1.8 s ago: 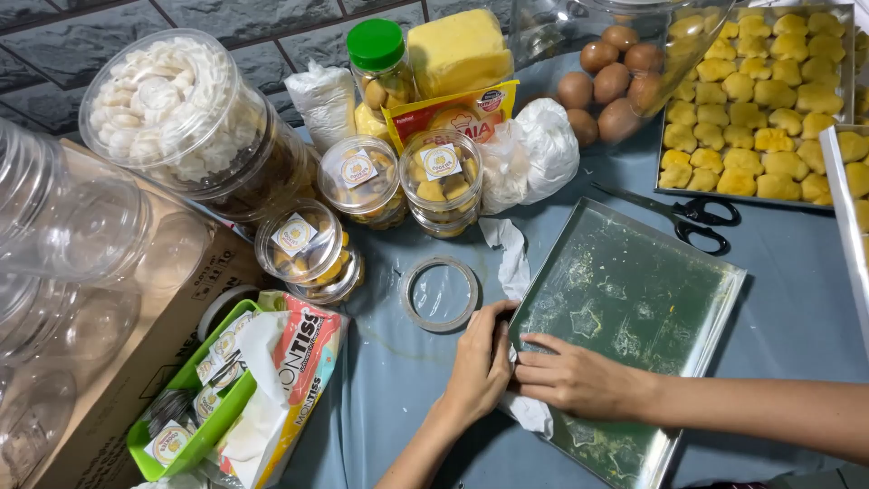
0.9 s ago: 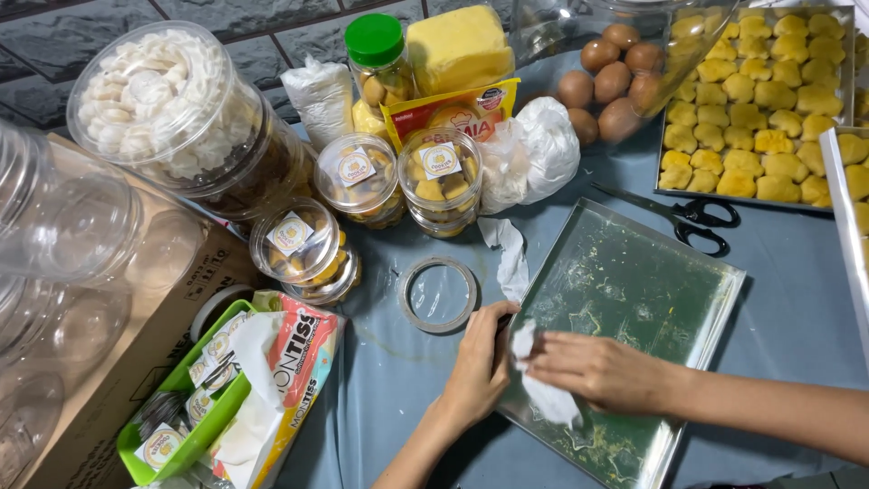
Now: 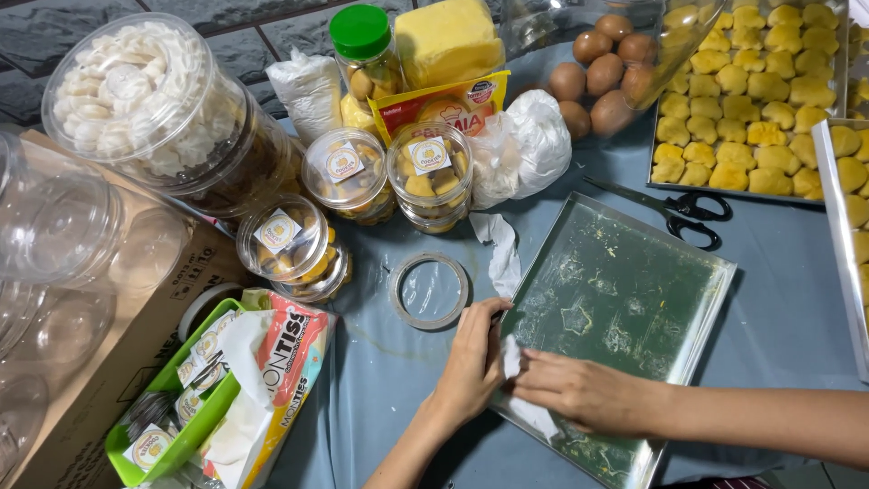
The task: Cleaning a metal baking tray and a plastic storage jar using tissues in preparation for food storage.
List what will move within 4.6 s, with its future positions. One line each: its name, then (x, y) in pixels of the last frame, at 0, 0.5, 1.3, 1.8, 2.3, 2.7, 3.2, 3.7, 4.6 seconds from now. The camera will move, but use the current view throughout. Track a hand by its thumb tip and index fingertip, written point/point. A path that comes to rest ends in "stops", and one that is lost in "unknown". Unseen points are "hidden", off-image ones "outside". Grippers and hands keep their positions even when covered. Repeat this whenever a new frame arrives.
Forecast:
crumpled white tissue: (524, 391) (598, 446) (667, 325) (614, 338) (583, 390) (592, 307) (562, 389) (599, 264) (546, 296)
left hand: (498, 335)/(511, 307) (491, 337)/(512, 306) (481, 350)/(512, 307) (484, 343)/(511, 307) (479, 355)/(510, 307) (479, 351)/(509, 308) (481, 348)/(510, 309) (483, 346)/(512, 310) (495, 329)/(506, 302)
right hand: (545, 396)/(508, 399) outside (664, 328)/(641, 323) (624, 347)/(596, 340) (593, 403)/(572, 395) (596, 338)/(580, 328) (567, 415)/(554, 408) (609, 279)/(588, 273) (559, 313)/(544, 305)

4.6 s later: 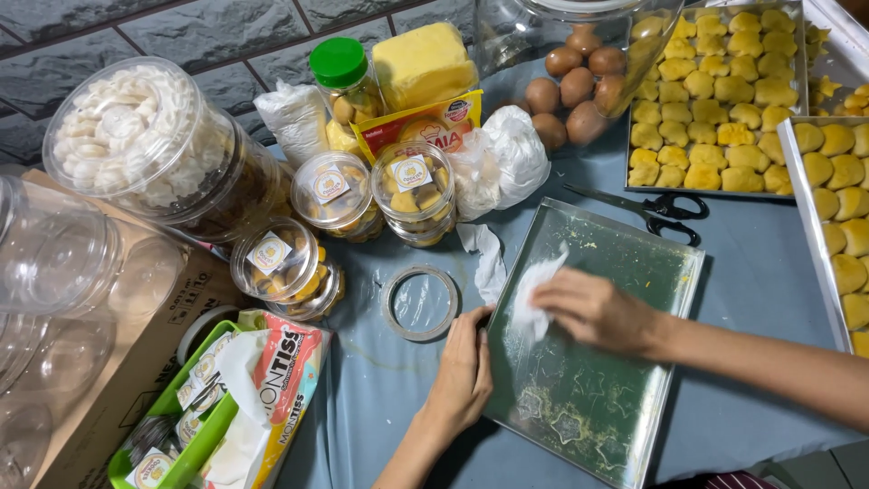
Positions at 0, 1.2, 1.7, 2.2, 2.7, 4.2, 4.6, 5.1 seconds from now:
metal baking tray: (591, 340) (592, 340) (592, 337) (590, 336) (586, 340) (582, 335) (561, 324) (522, 321)
crumpled white tissue: (532, 302) (537, 249) (541, 248) (544, 249) (559, 234) (643, 273) (656, 233) (545, 248)
left hand: (483, 336)/(493, 310) (490, 336)/(491, 313) (497, 339)/(493, 311) (490, 337)/(493, 312) (484, 341)/(489, 310) (484, 336)/(484, 304) (459, 325)/(463, 300) (407, 316)/(388, 288)
right hand: (546, 317)/(531, 311) (541, 279)/(532, 259) (545, 250)/(535, 241) (554, 242)/(534, 244) (572, 217)/(569, 226) (655, 275)/(648, 263) (660, 252)/(647, 223) (579, 250)/(551, 241)

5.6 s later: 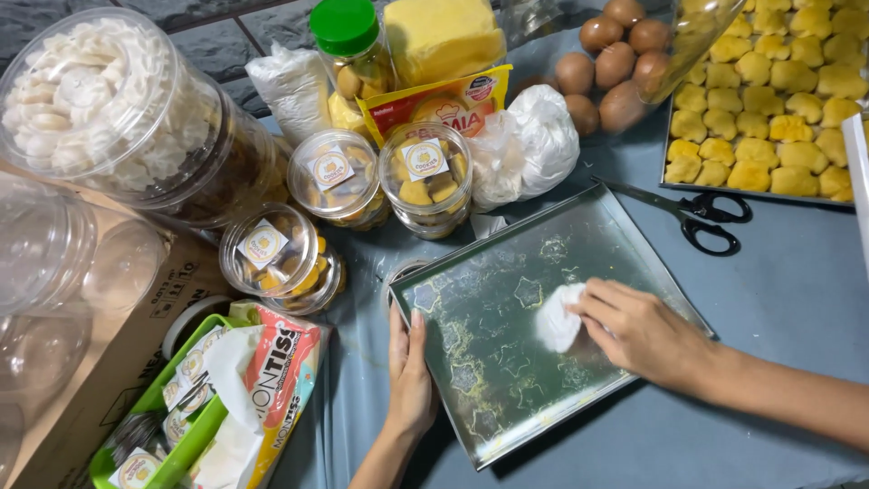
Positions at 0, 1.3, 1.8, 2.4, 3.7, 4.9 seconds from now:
metal baking tray: (546, 319) (565, 303) (562, 313) stops
crumpled white tissue: (559, 316) (495, 440) (613, 377) (563, 419) (627, 315) (678, 347)
left hand: (417, 317)/(409, 281) (424, 307)/(407, 270) (425, 308)/(403, 275) (463, 312)/(407, 267) (466, 313)/(422, 273) (467, 313)/(428, 273)
right hand: (588, 326)/(568, 310) (541, 420)/(497, 444) (628, 380)/(649, 374) (586, 407)/(578, 427) (662, 322)/(626, 308) (736, 342)/(713, 356)

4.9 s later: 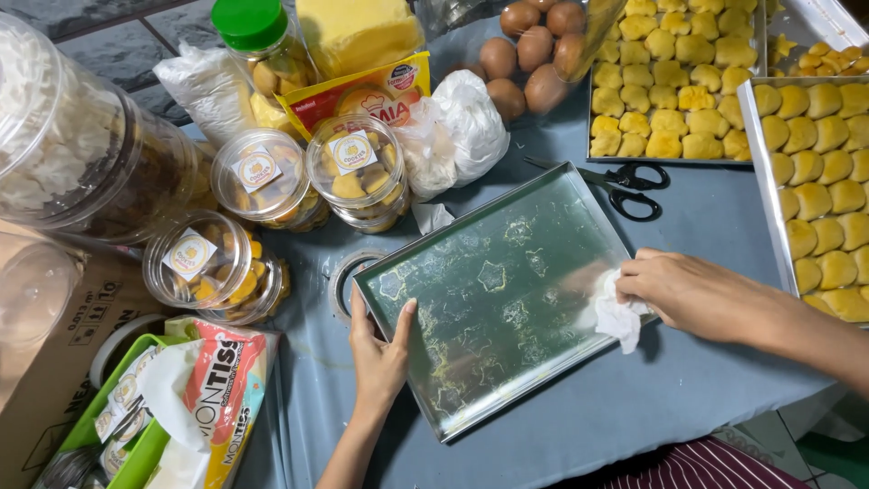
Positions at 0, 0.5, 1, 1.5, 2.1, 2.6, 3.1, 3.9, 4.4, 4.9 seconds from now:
metal baking tray: (505, 295) (507, 295) (508, 296) (506, 284) (463, 265) (463, 251) (477, 272) (485, 268) (482, 266) (505, 286)
crumpled white tissue: (615, 311) (562, 342) (605, 301) (588, 280) (562, 292) (559, 286) (489, 298) (521, 339) (552, 271) (515, 310)
left hand: (412, 301)/(372, 266) (415, 302)/(375, 266) (413, 302)/(376, 268) (440, 336)/(391, 282) (392, 325)/(346, 268) (390, 327)/(341, 269) (377, 313)/(360, 270) (372, 313)/(349, 270) (372, 315)/(359, 274) (408, 318)/(397, 282)
right hand: (665, 301)/(645, 316) (595, 345)/(589, 362) (637, 304)/(614, 311) (624, 283)/(597, 282) (624, 301)/(568, 295) (606, 286)/(576, 282) (509, 318)/(485, 302) (523, 345)/(506, 342) (579, 274)/(553, 257) (534, 307)/(513, 302)

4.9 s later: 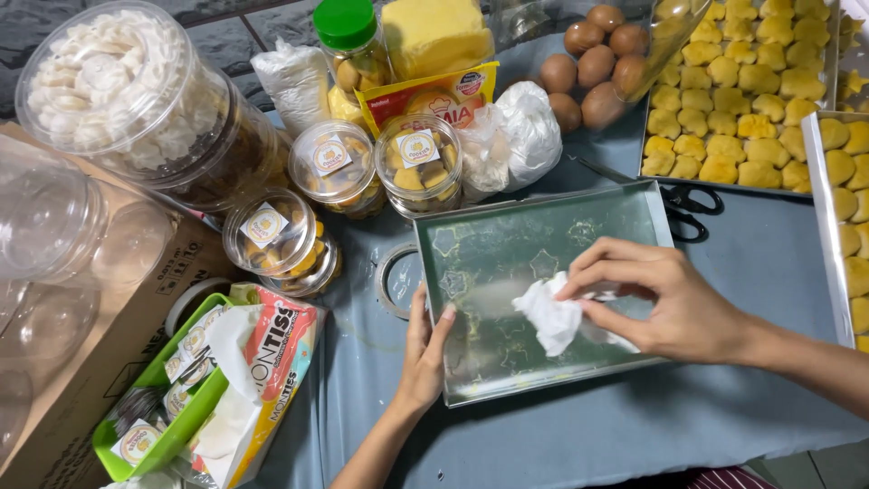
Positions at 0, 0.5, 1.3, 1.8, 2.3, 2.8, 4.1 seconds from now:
metal baking tray: (546, 289) (560, 300) (685, 252) (825, 130) outside outside (853, 135)
crumpled white tissue: (554, 312) (391, 272) stops
left hand: (450, 309)/(441, 275) (461, 316)/(458, 285) (457, 331)/(497, 300) (461, 327)/(493, 294) (468, 330)/(499, 298) (470, 329)/(496, 297) (453, 326)/(498, 301)
right hand: (578, 306)/(558, 300) (446, 301)/(418, 271) (682, 364)/(658, 347) outside outside outside outside

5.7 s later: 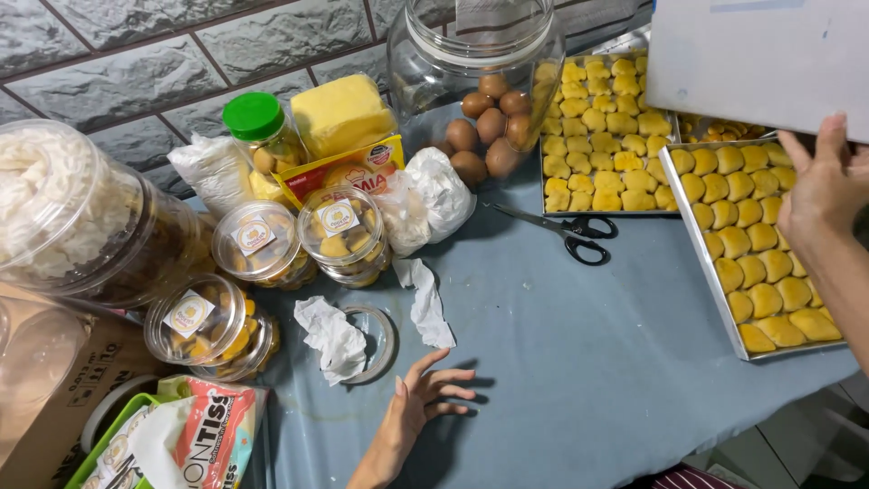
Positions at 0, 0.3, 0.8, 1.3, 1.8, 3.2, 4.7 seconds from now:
metal baking tray: (760, 61) (763, 63) (766, 70) (701, 238) (596, 311) (546, 327) (546, 327)
empty clear plastic jar: hidden hidden hidden hidden outside (22, 392) (393, 408)
clear plastic jar lid: hidden hidden hidden hidden hidden outside (439, 288)
left hand: (399, 379)/(449, 352) (401, 381)/(451, 354) (403, 378)/(453, 353) (400, 381)/(449, 350) (510, 445)/(506, 381) (146, 377)/outside (402, 478)/(350, 383)
right hand: (840, 118)/(842, 129) (823, 113)/(865, 136) (833, 133)/(851, 133) (784, 330)/(757, 295) (700, 362)/(657, 343) (486, 418)/(443, 405) (452, 333)/(436, 292)

